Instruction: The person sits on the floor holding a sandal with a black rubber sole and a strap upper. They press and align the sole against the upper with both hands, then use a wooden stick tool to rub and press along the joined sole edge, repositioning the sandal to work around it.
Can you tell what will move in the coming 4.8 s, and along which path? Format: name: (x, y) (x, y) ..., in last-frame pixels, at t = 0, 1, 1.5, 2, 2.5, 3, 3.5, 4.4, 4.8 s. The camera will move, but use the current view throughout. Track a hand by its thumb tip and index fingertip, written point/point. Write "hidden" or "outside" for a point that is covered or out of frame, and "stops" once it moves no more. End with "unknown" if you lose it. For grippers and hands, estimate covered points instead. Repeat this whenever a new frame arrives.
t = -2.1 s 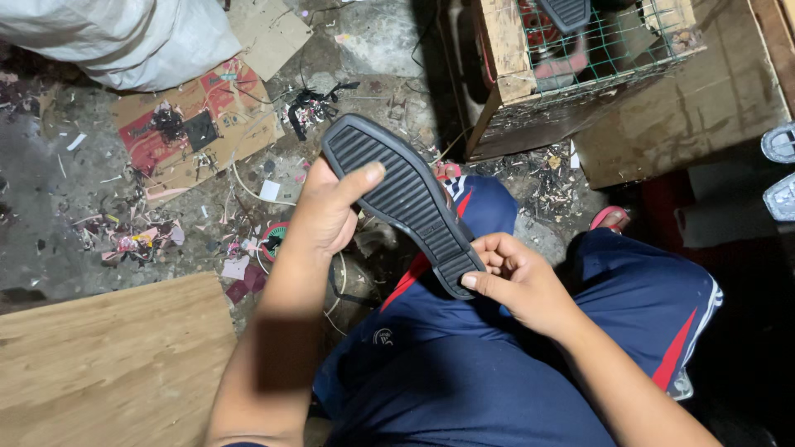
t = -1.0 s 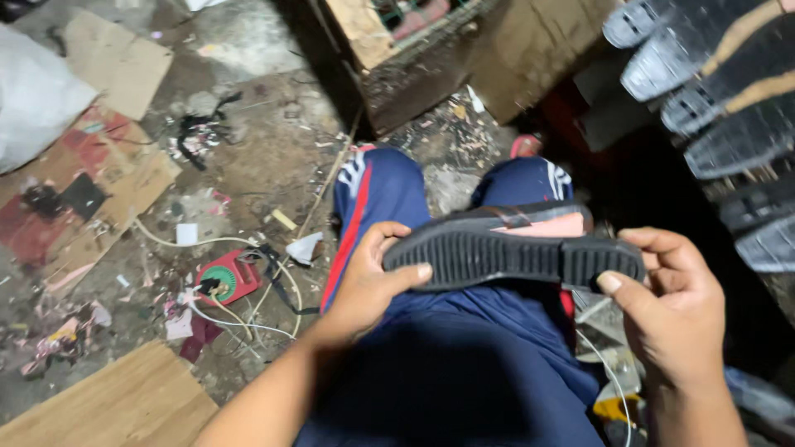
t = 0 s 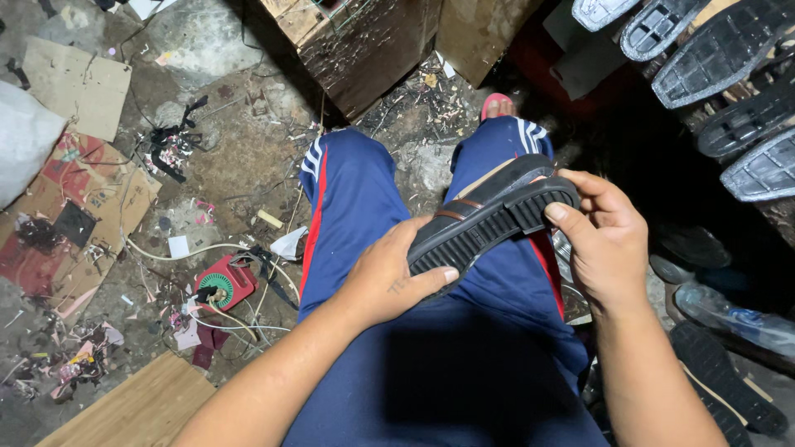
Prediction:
black shoe with ribbed rubber sole and brown trim: (491, 217) (400, 239) (362, 261) (364, 258) (361, 244) (366, 251) (367, 246) (390, 219) (351, 235)
left hand: (456, 274)/(438, 214) (398, 136)/(434, 128) (365, 154)/(401, 158) (364, 161)/(400, 161) (383, 291)/(373, 170) (392, 296)/(368, 187) (407, 294)/(352, 190) (414, 254)/(386, 174) (345, 269)/(335, 203)
right hand: (552, 209)/(560, 178) (458, 270)/(462, 217) (420, 266)/(423, 221) (421, 263)/(421, 218) (415, 278)/(417, 233) (409, 285)/(414, 245) (426, 290)/(437, 238) (429, 249)/(470, 223) (373, 267)/(379, 215)

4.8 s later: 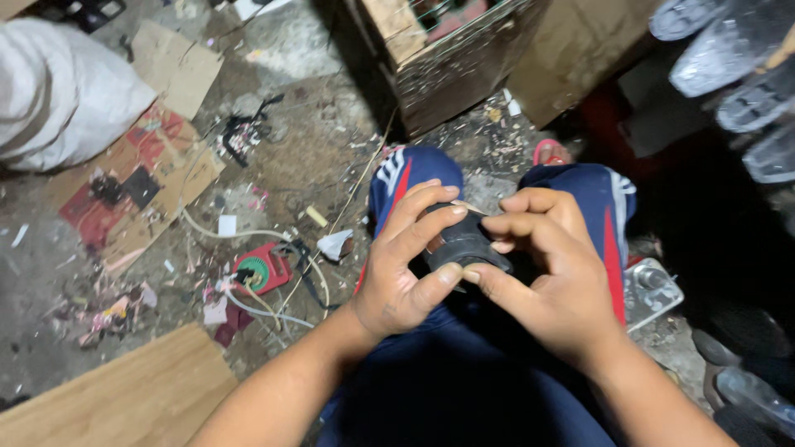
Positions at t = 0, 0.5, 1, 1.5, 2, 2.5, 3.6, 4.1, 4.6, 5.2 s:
black shoe with ribbed rubber sole and brown trim: (466, 242) (408, 259) (399, 253) (402, 253) (402, 256) (438, 244) (451, 238) (447, 243) (444, 240) (438, 228)
left hand: (458, 272)/(458, 211) (388, 276)/(386, 230) (377, 265)/(382, 231) (376, 262)/(379, 234) (378, 263)/(372, 236) (394, 252)/(391, 229) (396, 247)/(395, 223) (404, 255)/(413, 226) (431, 263)/(412, 224) (431, 252)/(412, 222)
right hand: (478, 275)/(496, 229) (397, 282)/(400, 245) (382, 267)/(392, 245) (388, 269)/(397, 247) (385, 269)/(405, 230) (463, 270)/(475, 235) (470, 247)/(496, 215) (461, 261)/(462, 239) (458, 258)/(463, 242) (454, 254)/(455, 231)

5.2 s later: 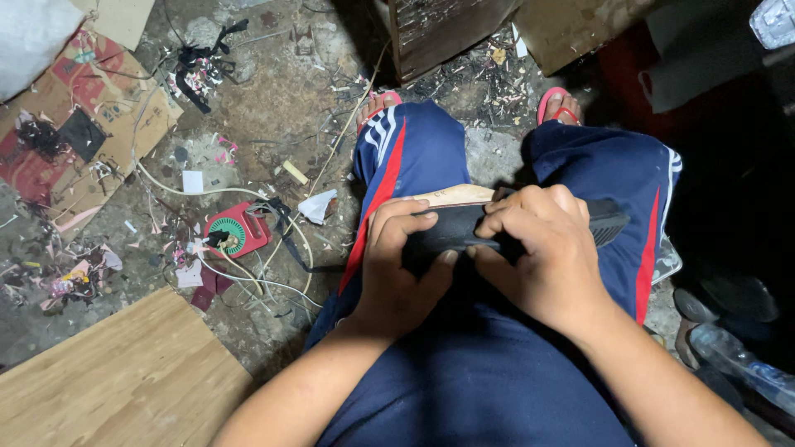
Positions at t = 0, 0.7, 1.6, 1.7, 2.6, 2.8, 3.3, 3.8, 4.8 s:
black shoe with ribbed rubber sole and brown trim: (462, 226) (499, 227) (537, 221) (540, 220) (541, 218) (542, 218) (551, 224) (545, 225) (504, 251)
left hand: (450, 253)/(430, 219) (452, 243)/(436, 212) (528, 247)/(520, 175) (527, 244)/(521, 176) (527, 241)/(526, 184) (533, 239)/(527, 189) (539, 248)/(533, 192) (528, 252)/(527, 197) (415, 221)/(409, 175)
right hand: (480, 258)/(486, 233) (542, 239)/(563, 191) (552, 239)/(569, 225) (555, 235)/(574, 222) (547, 240)/(572, 221) (549, 243)/(576, 216) (585, 242)/(606, 217) (578, 243)/(605, 234) (573, 287)/(582, 226)

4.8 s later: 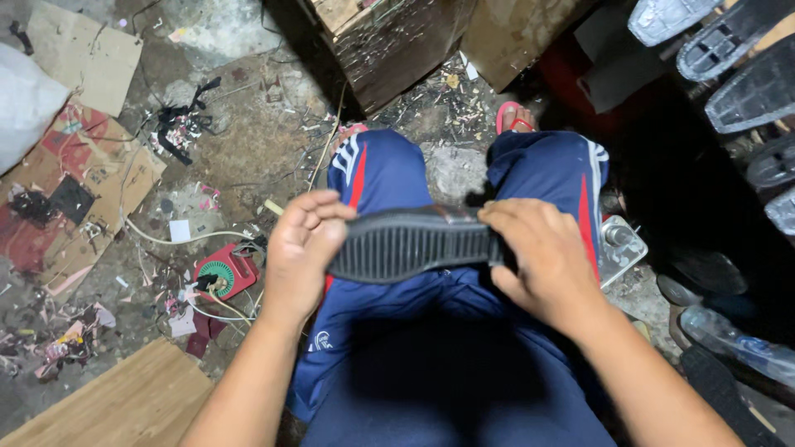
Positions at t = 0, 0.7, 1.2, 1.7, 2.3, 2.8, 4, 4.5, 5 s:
black shoe with ribbed rubber sole and brown trim: (429, 241) (454, 238) (458, 243) (465, 254) (480, 250) (475, 247) (448, 244) (428, 245) (429, 248)
left hand: (343, 222)/(339, 185) (448, 245)/(446, 225) (452, 253)/(450, 237) (469, 274)/(469, 234) (479, 272)/(470, 240) (479, 266)/(465, 245) (421, 261)/(414, 220) (418, 258)/(404, 241) (420, 258)/(404, 242)
right hand: (499, 267)/(490, 210) (469, 243)/(483, 230) (469, 248)/(483, 241) (473, 261)/(506, 224) (515, 272)/(528, 245) (509, 260)/(519, 232) (488, 261)/(482, 216) (446, 257)/(451, 236) (443, 258)/(454, 240)

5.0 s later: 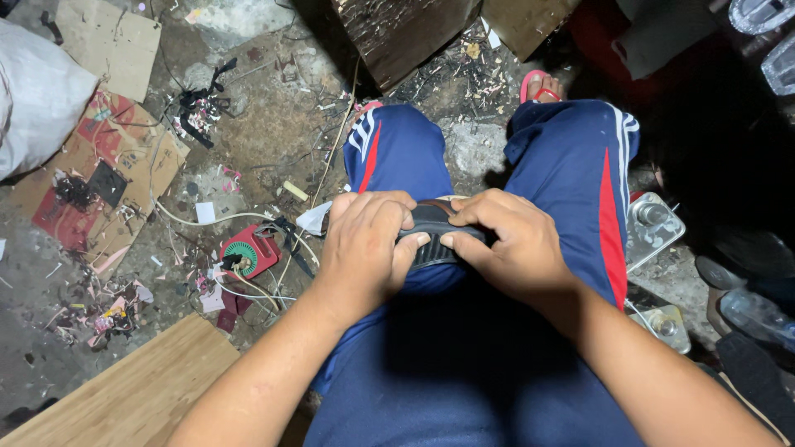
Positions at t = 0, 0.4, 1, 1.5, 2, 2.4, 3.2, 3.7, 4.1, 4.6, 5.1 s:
black shoe with ribbed rubber sole and brown trim: (432, 230) (433, 234) (416, 226) (407, 232) (389, 237) (394, 243) (409, 247) (470, 188) (501, 213) (475, 212) (474, 200)
left hand: (423, 241)/(404, 224) (425, 252)/(408, 231) (400, 244)/(385, 207) (391, 241)/(372, 225) (370, 251)/(346, 202) (376, 274)/(360, 214) (394, 277)/(372, 226) (494, 261)/(425, 121) (466, 253)/(530, 157) (462, 258)/(461, 160) (469, 233)/(483, 159)
right hand: (449, 240)/(459, 221) (451, 244)/(458, 217) (441, 243)/(439, 205) (428, 247)/(430, 215) (419, 256)/(410, 205) (433, 267)/(432, 223) (441, 274)/(442, 210) (535, 170)/(486, 162) (516, 290)/(488, 270) (508, 238)/(519, 200) (491, 225)/(496, 190)

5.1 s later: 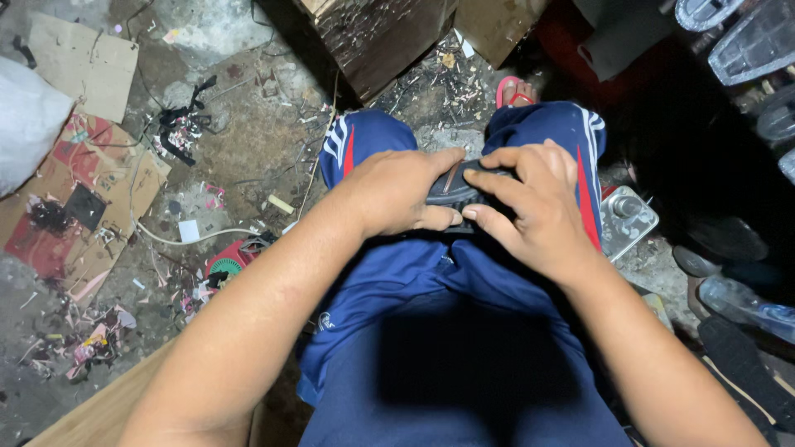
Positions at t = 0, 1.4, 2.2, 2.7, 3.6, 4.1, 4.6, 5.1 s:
black shoe with ribbed rubber sole and brown trim: (453, 192) (465, 191) (476, 191) (481, 187) (499, 186) (502, 182) (523, 212) (501, 242)
left hand: (451, 225)/(460, 154) (451, 205)/(465, 158) (476, 211)/(452, 176) (499, 213)/(489, 164) (519, 211)/(513, 163) (531, 201)/(508, 165) (533, 245)/(520, 191) (519, 275)/(507, 215)
right hand: (471, 215)/(473, 181) (484, 197)/(500, 185) (509, 202)/(520, 180) (510, 204)/(527, 179) (527, 202)/(547, 175) (534, 197)/(554, 173) (564, 230)/(585, 186) (556, 249)/(570, 232)

